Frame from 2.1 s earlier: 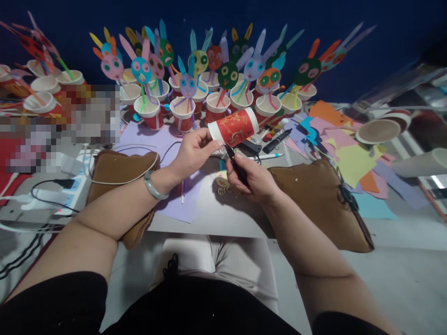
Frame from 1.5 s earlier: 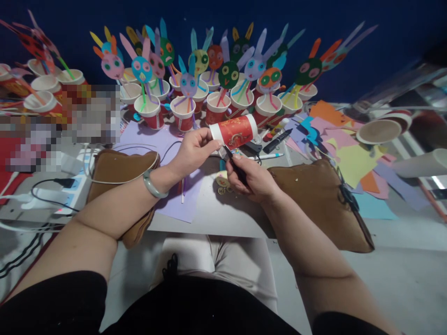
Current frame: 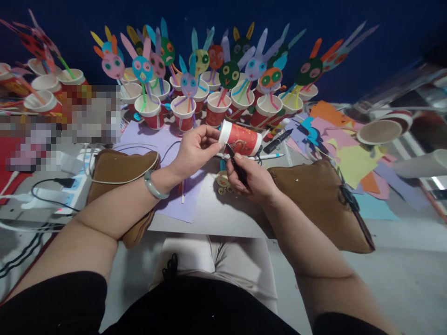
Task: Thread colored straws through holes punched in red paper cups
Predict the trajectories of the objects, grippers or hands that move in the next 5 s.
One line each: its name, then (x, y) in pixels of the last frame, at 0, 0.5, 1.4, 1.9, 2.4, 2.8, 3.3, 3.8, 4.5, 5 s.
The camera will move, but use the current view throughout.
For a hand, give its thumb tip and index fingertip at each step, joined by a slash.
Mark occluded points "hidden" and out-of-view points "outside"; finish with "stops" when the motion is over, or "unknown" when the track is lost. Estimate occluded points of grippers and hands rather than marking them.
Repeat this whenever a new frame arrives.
red paper cup: (241, 139) (241, 140) (229, 144) (224, 151) (223, 152) (223, 151) (222, 154) (220, 158) (218, 161) (216, 160)
left hand: (227, 145)/(221, 138) (229, 146)/(223, 139) (229, 144)/(230, 138) (225, 143)/(229, 137) (225, 141)/(228, 138) (224, 141)/(230, 138) (224, 142)/(230, 139) (222, 142)/(230, 140) (217, 144)/(229, 143) (217, 141)/(227, 140)

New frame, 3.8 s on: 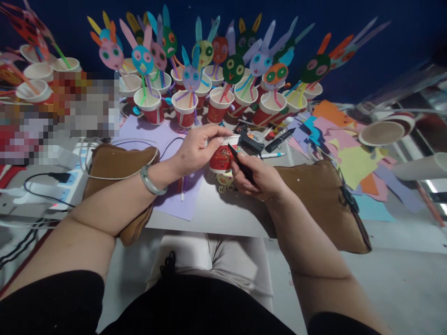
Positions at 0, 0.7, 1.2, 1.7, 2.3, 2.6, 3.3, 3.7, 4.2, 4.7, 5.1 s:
red paper cup: (222, 155) (219, 159) (218, 157) (223, 160) (229, 149) (230, 149) (226, 149) (227, 150) stops
black pointed snips: (242, 165) (240, 165) (241, 168) (252, 156) (253, 155) (254, 155) (256, 151) (255, 152) (260, 153) (254, 152) (255, 152)
left hand: (224, 139)/(233, 137) (220, 141)/(231, 140) (219, 138)/(229, 138) (228, 146)/(233, 139) (231, 148)/(228, 148) (231, 148)/(226, 147) (232, 163)/(232, 137) (228, 163)/(235, 138) (235, 167)/(236, 141) (235, 158)/(234, 161) (235, 155)/(231, 157)
right hand: (234, 149)/(234, 172) (233, 151)/(236, 174) (233, 153)/(237, 174) (233, 151)/(239, 158) (235, 156)/(240, 161) (236, 155)/(241, 159) (238, 153)/(242, 153) (237, 156)/(240, 156) (242, 152)/(244, 156) (237, 155)/(239, 159) (234, 157)/(238, 156)

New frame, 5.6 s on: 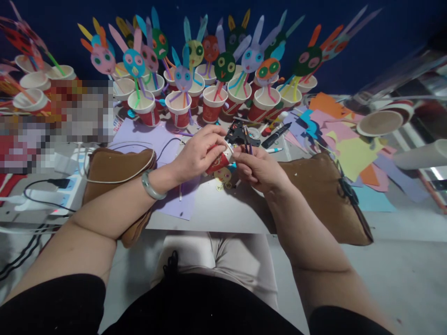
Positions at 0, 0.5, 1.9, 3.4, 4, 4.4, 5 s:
red paper cup: (221, 158) (218, 154) (211, 149) (207, 155) (207, 157) (208, 156) (223, 140)
black pointed snips: (249, 149) hidden (243, 150) (238, 155) (239, 157) (242, 155) (245, 156)
left hand: (226, 146)/(225, 149) (224, 160)/(224, 140) (214, 153)/(224, 127) (212, 158)/(226, 146) (212, 161)/(226, 149) (212, 158)/(227, 145) (228, 162)/(225, 111)
right hand: (229, 153)/(235, 154) (291, 114)/(280, 126) (234, 151)/(242, 157) (230, 156)/(242, 163) (230, 158)/(242, 165) (234, 154)/(244, 166) (235, 157)/(232, 153)

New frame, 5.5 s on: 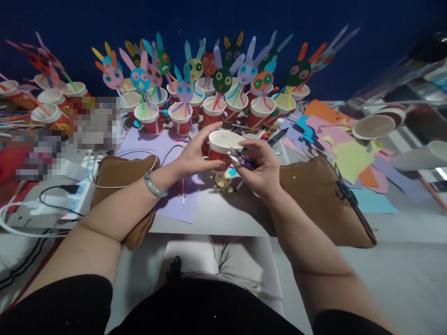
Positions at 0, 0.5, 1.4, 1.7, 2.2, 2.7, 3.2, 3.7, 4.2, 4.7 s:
red paper cup: (223, 149) (225, 155) (225, 154) (229, 138) (227, 142) (224, 142) (223, 145) (223, 149) (215, 159) (214, 163)
black pointed snips: (244, 161) (260, 150) (244, 156) (240, 154) stops
left hand: (227, 169)/(225, 123) (231, 165)/(219, 144) (225, 147)/(227, 144) (224, 144)/(220, 144) (223, 147)/(219, 148) (219, 148)/(221, 148) (217, 149)/(219, 148) (219, 148)/(217, 149) (217, 147)/(214, 150) (220, 152)/(215, 155)
right hand: (230, 161)/(237, 148) (245, 148)/(251, 154) (238, 153)/(241, 163) (231, 155)/(237, 163) (229, 157)/(234, 162) (230, 157)/(236, 163) (231, 157)/(239, 166) (231, 157)/(240, 167) (233, 156)/(241, 159) (229, 159)/(240, 165)

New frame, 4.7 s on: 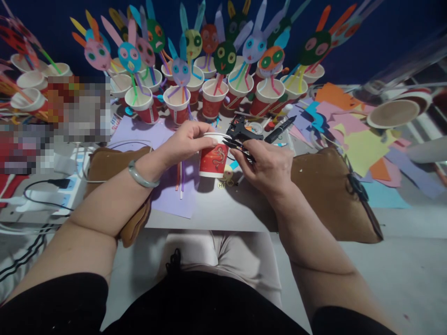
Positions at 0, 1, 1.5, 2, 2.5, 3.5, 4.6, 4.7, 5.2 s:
red paper cup: (214, 155) (205, 169) (195, 176) (192, 183) (192, 183) (196, 171) (209, 128) (200, 118) (196, 111)
black pointed snips: (240, 147) (234, 157) (228, 164) (222, 174) (225, 172) (221, 164) (240, 142) (241, 141) (269, 159)
left hand: (220, 142)/(215, 146) (213, 152)/(208, 154) (213, 161)/(202, 160) (209, 169)/(205, 170) (209, 168)/(205, 171) (211, 152)/(207, 153) (218, 131)/(201, 100) (211, 121)/(191, 91) (210, 116)/(185, 88)
right hand: (230, 150)/(242, 157) (226, 161)/(240, 165) (223, 169)/(239, 172) (223, 176)/(237, 180) (225, 175)/(236, 179) (224, 165)/(235, 171) unknown

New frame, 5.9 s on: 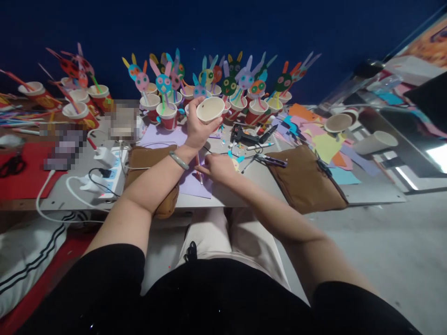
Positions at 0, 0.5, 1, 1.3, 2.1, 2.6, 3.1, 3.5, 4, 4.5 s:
red paper cup: (210, 114) (211, 115) (215, 122) (220, 125) (234, 142) (234, 138) (235, 139) (238, 140) stops
orange and purple straws: (199, 169) (229, 161) (340, 150) (321, 150) (323, 71) (277, 105) (278, 118) (267, 121) (265, 125) (260, 127)
left hand: (225, 118)/(207, 97) (224, 122)/(204, 102) (226, 128)/(211, 109) (230, 131)/(217, 113) (234, 151)/(238, 127) (243, 151)/(232, 125) (244, 153)/(234, 126) (247, 156)/(237, 127) (246, 152)/(243, 125) (244, 153)/(241, 126)
right hand: (199, 167)/(207, 166) (227, 164)/(233, 164) (323, 157)/(327, 160) (313, 156)/(312, 158) (302, 82)/(293, 96) (257, 116)/(258, 116) (249, 130)/(250, 129) (243, 132)/(245, 130) (239, 136)/(245, 135) (236, 134)/(240, 136)

